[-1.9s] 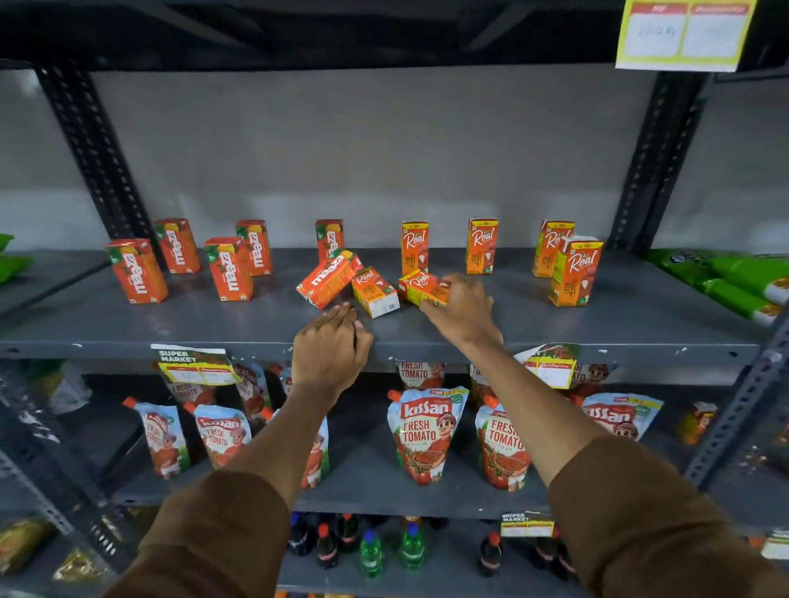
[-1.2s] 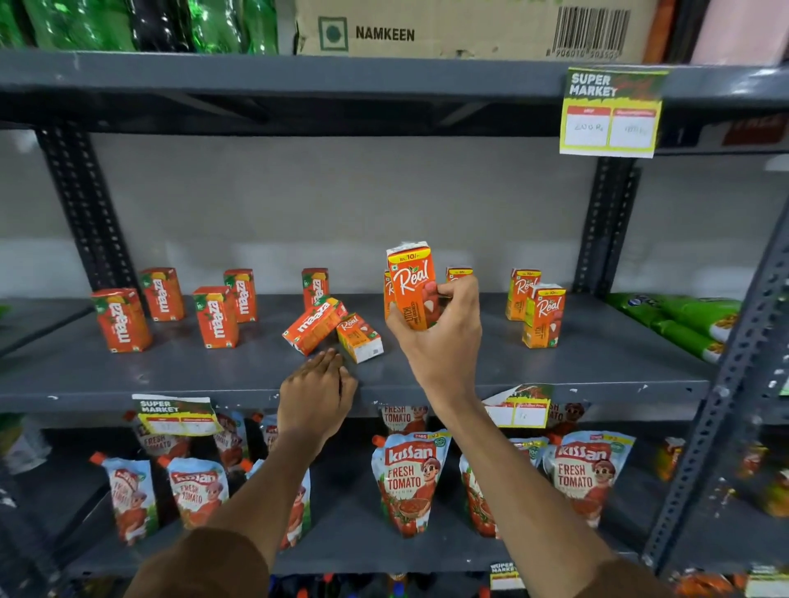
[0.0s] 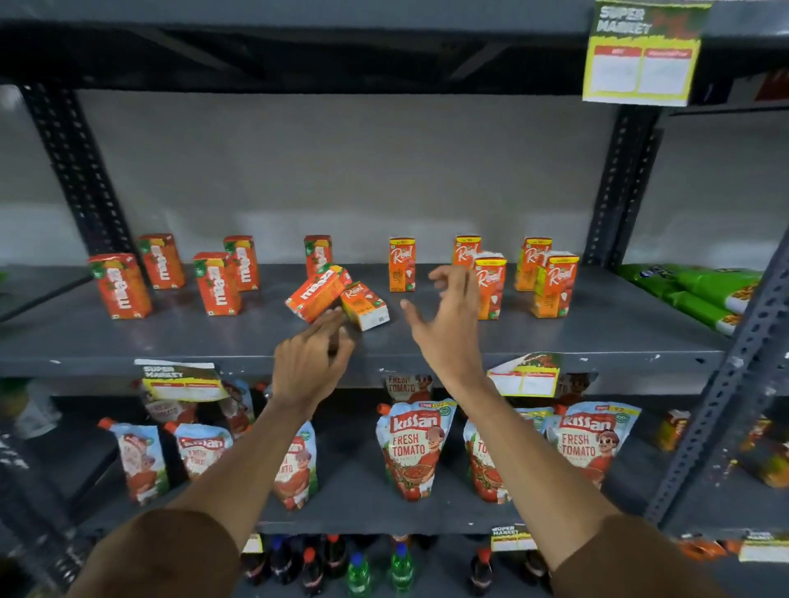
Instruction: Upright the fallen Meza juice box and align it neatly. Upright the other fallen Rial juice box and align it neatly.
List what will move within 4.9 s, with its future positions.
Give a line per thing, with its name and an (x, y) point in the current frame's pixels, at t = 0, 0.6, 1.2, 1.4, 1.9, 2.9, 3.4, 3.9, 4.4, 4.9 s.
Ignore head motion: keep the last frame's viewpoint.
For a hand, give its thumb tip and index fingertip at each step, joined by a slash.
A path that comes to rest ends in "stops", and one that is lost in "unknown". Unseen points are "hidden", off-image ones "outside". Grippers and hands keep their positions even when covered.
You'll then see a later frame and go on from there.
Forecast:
red Maaza juice box: (318, 292) (308, 292) (262, 260) (256, 262) (302, 280) stops
orange Real juice box: (365, 306) (365, 306) (365, 306) (365, 306) (365, 306) (348, 300) (337, 266) (322, 254) (394, 275) (399, 285)
left hand: (340, 332)/(340, 319) (262, 332)/(256, 346) (262, 336)/(259, 340) (263, 333)/(261, 331) (266, 335)/(262, 334) (320, 333)/(317, 340) (322, 334)/(320, 335) (323, 334)/(320, 331) stops
right hand: (406, 302)/(433, 278) (306, 293)/(300, 304) (258, 273)/(276, 254) (252, 274)/(272, 252) (301, 288)/(312, 280) (341, 310)/(365, 312) (316, 286)/(360, 268) (293, 271)/(349, 263) (373, 288)/(411, 280) (373, 318)/(421, 286)

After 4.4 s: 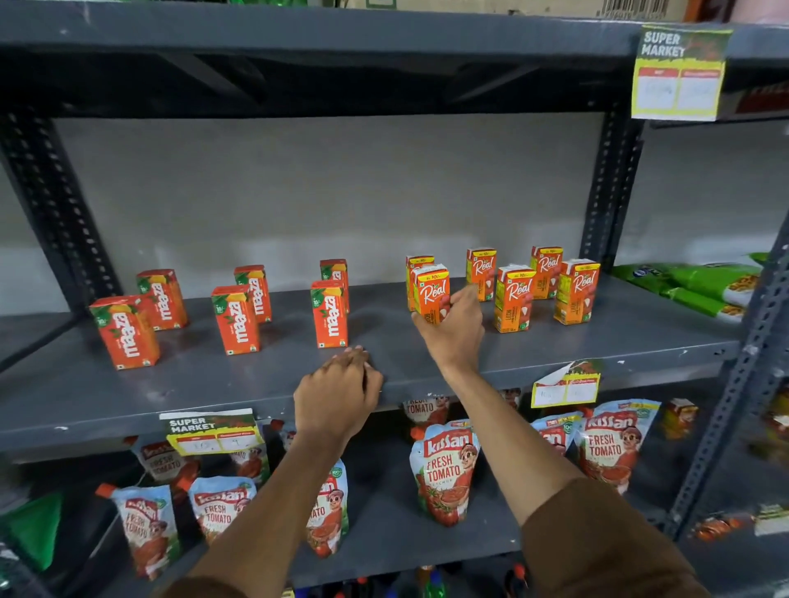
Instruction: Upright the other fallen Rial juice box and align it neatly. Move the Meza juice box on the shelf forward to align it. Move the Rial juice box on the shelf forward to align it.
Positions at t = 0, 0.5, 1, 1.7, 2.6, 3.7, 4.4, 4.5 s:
left hand: (371, 363)/(364, 349) (372, 364)/(364, 354) (276, 361)/(272, 321) (157, 352)/(96, 341) (156, 352)/(103, 335) (142, 330)/(81, 317) (362, 319)/(293, 308) (363, 332)/(299, 313)
right hand: (411, 309)/(450, 298) (411, 340)/(457, 302) (296, 328)/(325, 304) (212, 347)/(262, 319) (214, 343)/(259, 314) (198, 344)/(248, 302) (408, 317)/(477, 286) (406, 328)/(466, 296)

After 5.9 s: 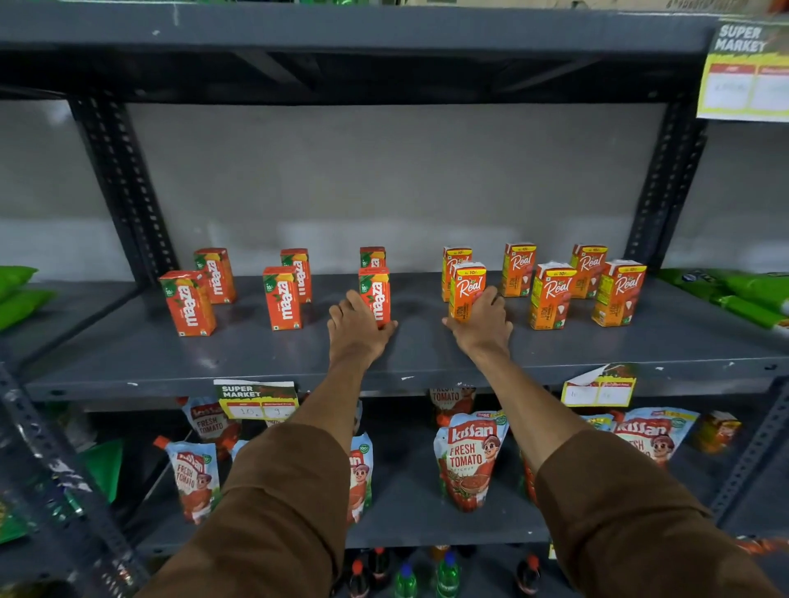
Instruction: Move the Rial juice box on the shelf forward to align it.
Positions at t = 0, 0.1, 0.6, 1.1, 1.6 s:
left hand: (398, 322)/(355, 295) (398, 322)/(355, 295) (425, 289)/(382, 272) (599, 306)/(542, 282) (569, 318)/(523, 297)
right hand: (443, 316)/(483, 291) (442, 316)/(483, 291) (476, 302)/(528, 264) (601, 303)/(665, 276) (595, 318)/(626, 301)

